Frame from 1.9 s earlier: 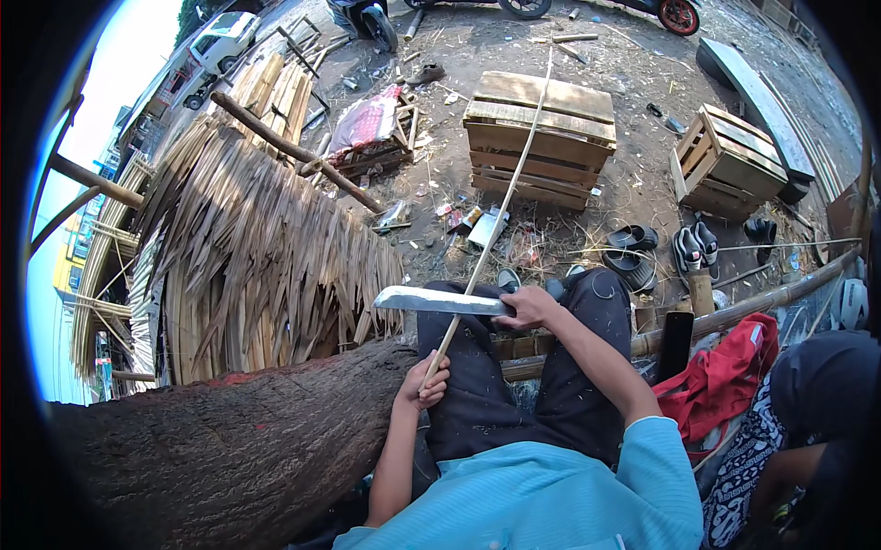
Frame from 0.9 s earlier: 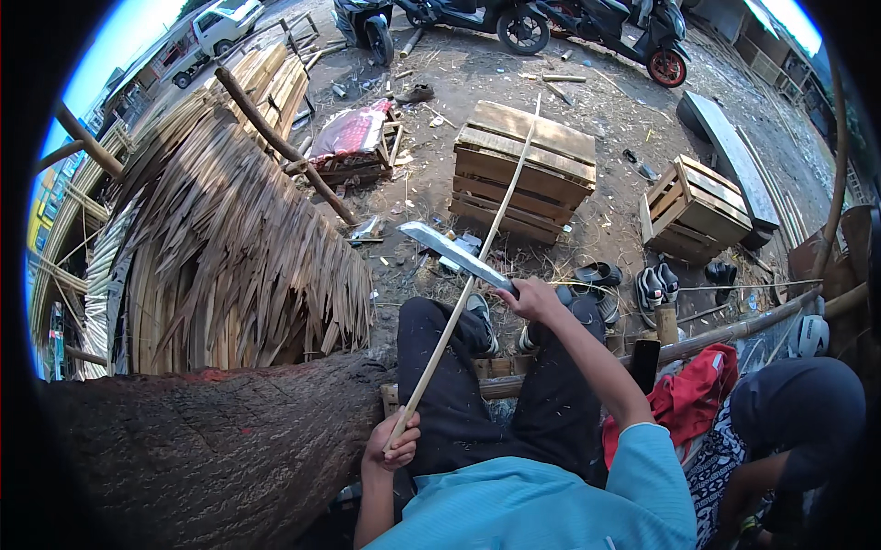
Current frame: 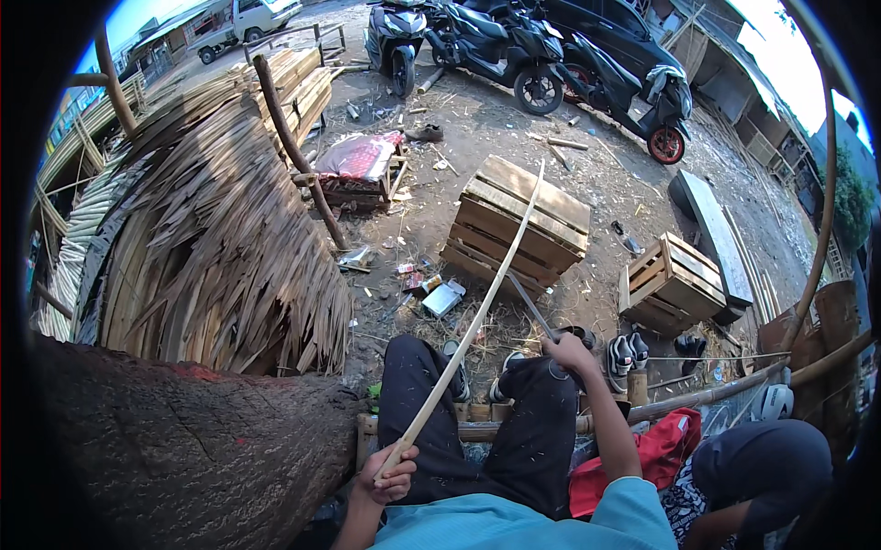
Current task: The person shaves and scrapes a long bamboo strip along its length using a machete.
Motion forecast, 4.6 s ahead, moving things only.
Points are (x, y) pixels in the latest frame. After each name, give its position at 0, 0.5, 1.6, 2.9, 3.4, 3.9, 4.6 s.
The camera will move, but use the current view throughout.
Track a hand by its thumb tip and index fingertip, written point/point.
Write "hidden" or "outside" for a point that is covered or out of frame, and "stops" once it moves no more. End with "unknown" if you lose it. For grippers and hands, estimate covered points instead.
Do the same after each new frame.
long bamboo strip: (483, 311) (484, 315) (480, 321) (500, 334) (491, 326) (492, 325) (499, 313)
steel machete: (537, 315) (548, 328) (471, 344) (483, 359) (499, 341) (472, 360) (479, 357)
left hand: (399, 438)/(400, 452) (392, 453)/(396, 470) (387, 456)/(395, 474) (442, 444)/(450, 463) (416, 438)/(423, 457) (416, 439)/(426, 462) (426, 443)/(432, 461)
right hand: (542, 335)/(556, 352) (549, 360)/(556, 370) (489, 377)/(505, 379) (495, 397)/(509, 401) (499, 376)/(516, 381) (512, 380)/(523, 365) (519, 376)/(531, 367)

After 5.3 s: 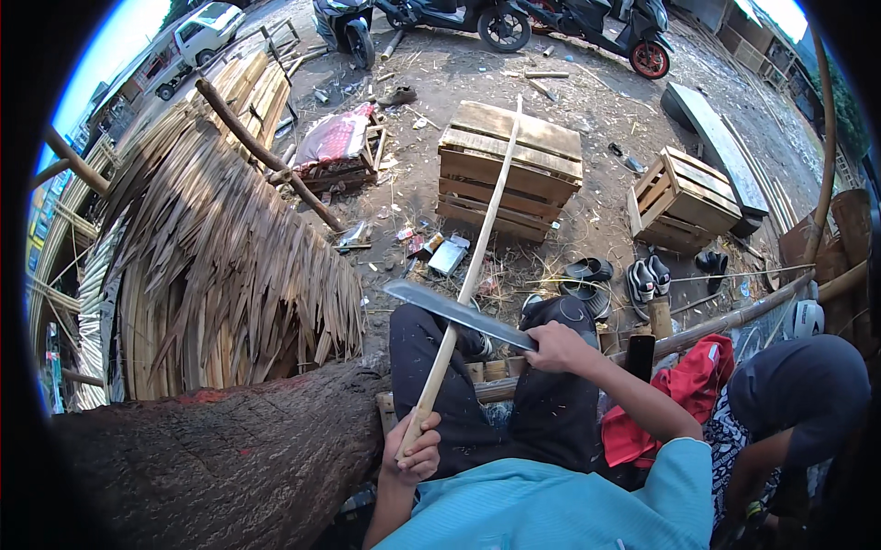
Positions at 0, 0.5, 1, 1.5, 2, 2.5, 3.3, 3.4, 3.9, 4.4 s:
long bamboo strip: (475, 267) (482, 275) (484, 271) (480, 275) (480, 273) (484, 276) (489, 276) (477, 279) (492, 274) (490, 284)
steel machete: (476, 320) (454, 364) (477, 331) (512, 263) (515, 240) (491, 263) (529, 228) (511, 251) (443, 390) (438, 420)
left hand: (416, 406)/(419, 424) (430, 412)/(433, 433) (437, 414)/(441, 433) (437, 418)/(442, 438) (429, 419)/(436, 439) (433, 424)/(445, 443) (435, 422)/(446, 441) (429, 423)/(438, 440) (455, 402)/(460, 420) (454, 411)/(456, 427)
right hand: (518, 348)/(531, 341) (518, 366)/(516, 346) (517, 361)/(525, 348) (533, 299)/(546, 296) (534, 284)/(538, 277) (542, 286)/(542, 278) (539, 269)/(546, 267) (532, 294)/(537, 293) (497, 411)/(505, 386) (494, 424)/(501, 404)

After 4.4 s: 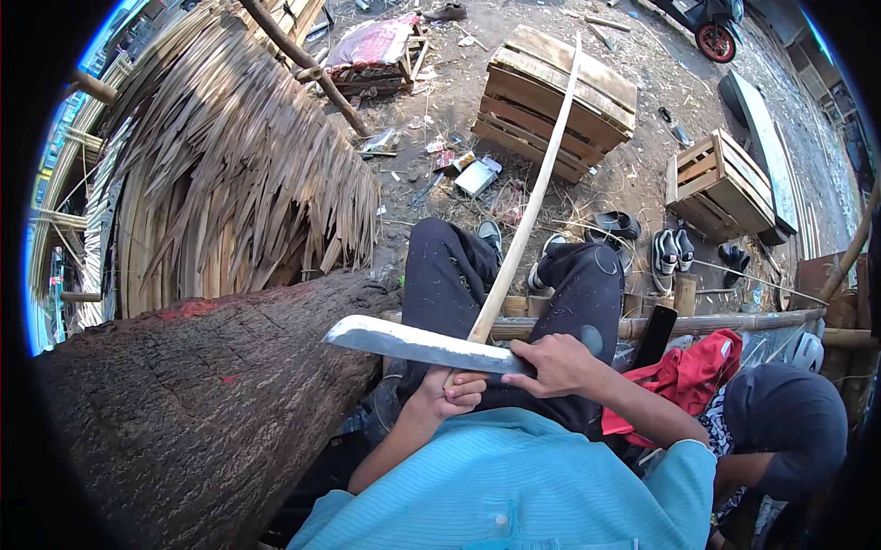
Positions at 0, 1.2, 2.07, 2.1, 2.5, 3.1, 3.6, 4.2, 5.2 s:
long bamboo strip: (531, 213) (530, 213) (533, 218) (532, 221) (519, 221) (514, 209) stops
steel machete: (447, 352) (460, 340) (547, 179) (545, 183) (466, 278) (461, 304) (494, 241) (499, 235) (460, 317)
left hand: (466, 344)/(466, 364) (454, 356)/(454, 380) (442, 363)/(448, 392) (445, 364)/(451, 393) (428, 361)/(434, 389) (428, 371)/(419, 391) (425, 380)/(418, 402) (425, 365)/(422, 393) (436, 349)/(460, 362)
right hand: (507, 368)/(516, 346) (514, 346)/(523, 322) (557, 223)/(569, 228) (564, 215)/(577, 221) (518, 300)/(531, 280) (517, 312)/(524, 292) (523, 274)/(533, 264) (521, 275)/(539, 270) (497, 362)/(515, 333)

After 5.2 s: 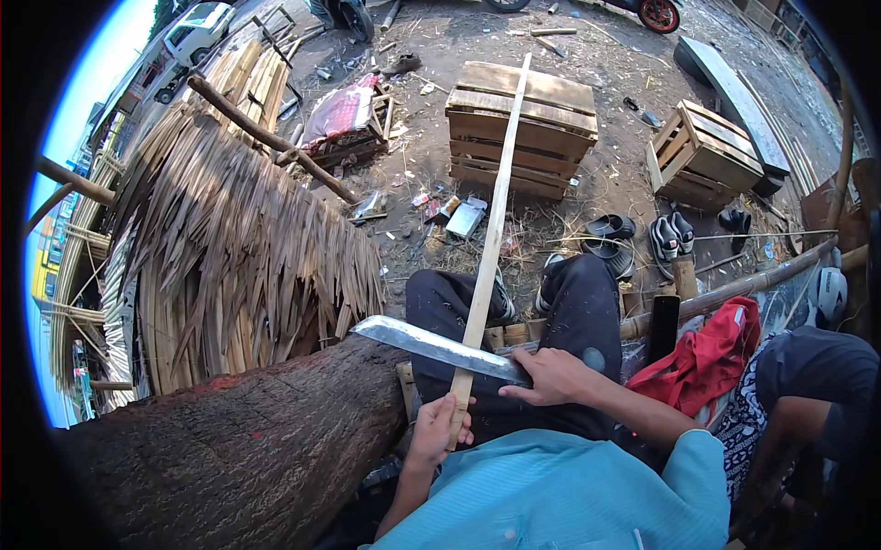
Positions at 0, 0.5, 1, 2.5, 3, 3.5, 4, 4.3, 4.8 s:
long bamboo strip: (493, 242) (488, 229) (489, 244) (478, 239) (473, 238) (470, 230) (470, 227) (472, 224) (477, 216)
steel machete: (461, 356) (465, 298) (467, 302) (450, 378) (439, 325) (475, 203) (456, 276) (461, 272) (478, 198)
left hand: (445, 389)/(472, 397) (443, 375)/(466, 397) (445, 383)/(466, 408) (429, 395)/(446, 419) (426, 395)/(444, 421) (421, 395)/(439, 425) (419, 392)/(436, 418) (424, 385)/(441, 414) (428, 381)/(442, 404)
right hand: (503, 391)/(519, 360) (499, 334)/(515, 321) (501, 333)/(514, 331) (501, 368)/(499, 338) (491, 342)/(499, 321) (503, 241)/(508, 237) (506, 286)/(519, 254) (508, 283)/(521, 260) (503, 218)/(509, 228)

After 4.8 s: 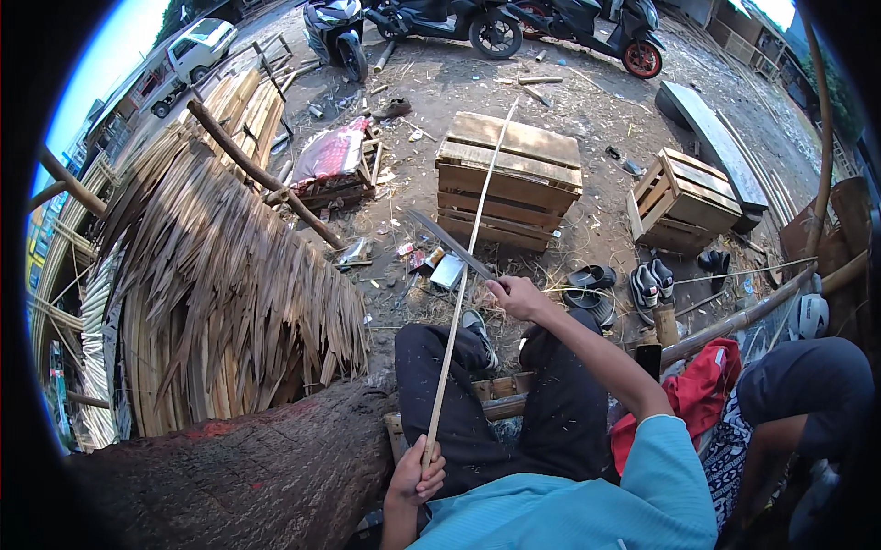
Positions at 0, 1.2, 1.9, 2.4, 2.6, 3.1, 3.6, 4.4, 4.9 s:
long bamboo strip: (465, 275) (455, 279) (465, 289) (464, 292) (465, 297) (459, 295) stops
steel machete: (465, 256) (447, 357) (480, 263) (421, 436) (464, 302) (423, 398) (420, 428) (440, 364) (485, 237)
left hand: (417, 433)/(432, 455) (406, 431)/(423, 454) (421, 438)/(433, 470) (422, 436)/(437, 459) (422, 440)/(438, 466) (417, 439)/(431, 465) (427, 428)/(443, 452) (423, 444)/(439, 467) (415, 454)/(431, 477)
right hand: (489, 276)/(495, 285) (493, 354)/(491, 331) (497, 291)/(510, 303) (470, 436)/(483, 406) (489, 336)/(508, 341) (472, 411)/(487, 390) (469, 433)/(483, 408) (482, 360)/(496, 339) (504, 263)/(521, 280)

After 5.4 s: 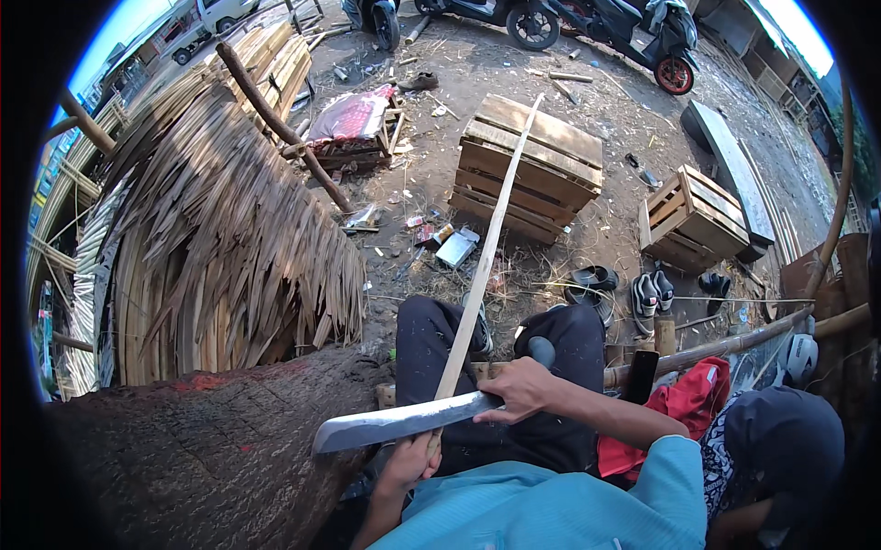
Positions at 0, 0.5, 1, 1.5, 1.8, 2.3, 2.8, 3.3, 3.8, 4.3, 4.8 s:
steel machete: (429, 415) (437, 346) (475, 294) (491, 253) (456, 304) (556, 220) (517, 285) (439, 333) (481, 252) (497, 232) (435, 303)
left hand: (430, 416)/(439, 438) (424, 410)/(437, 435) (428, 409)/(439, 435) (425, 414)/(437, 439) (414, 406)/(428, 432) (426, 427)/(439, 453) (408, 417)/(423, 442) stops
right hand: (478, 414)/(492, 387) (471, 380)/(489, 375) (492, 331)/(512, 344) (503, 284)/(518, 303) (475, 342)/(491, 348) (554, 225)/(555, 256) (526, 295)/(515, 328) (481, 346)/(498, 331) (495, 283)/(508, 303) (509, 259)/(524, 272) (478, 322)/(497, 313)

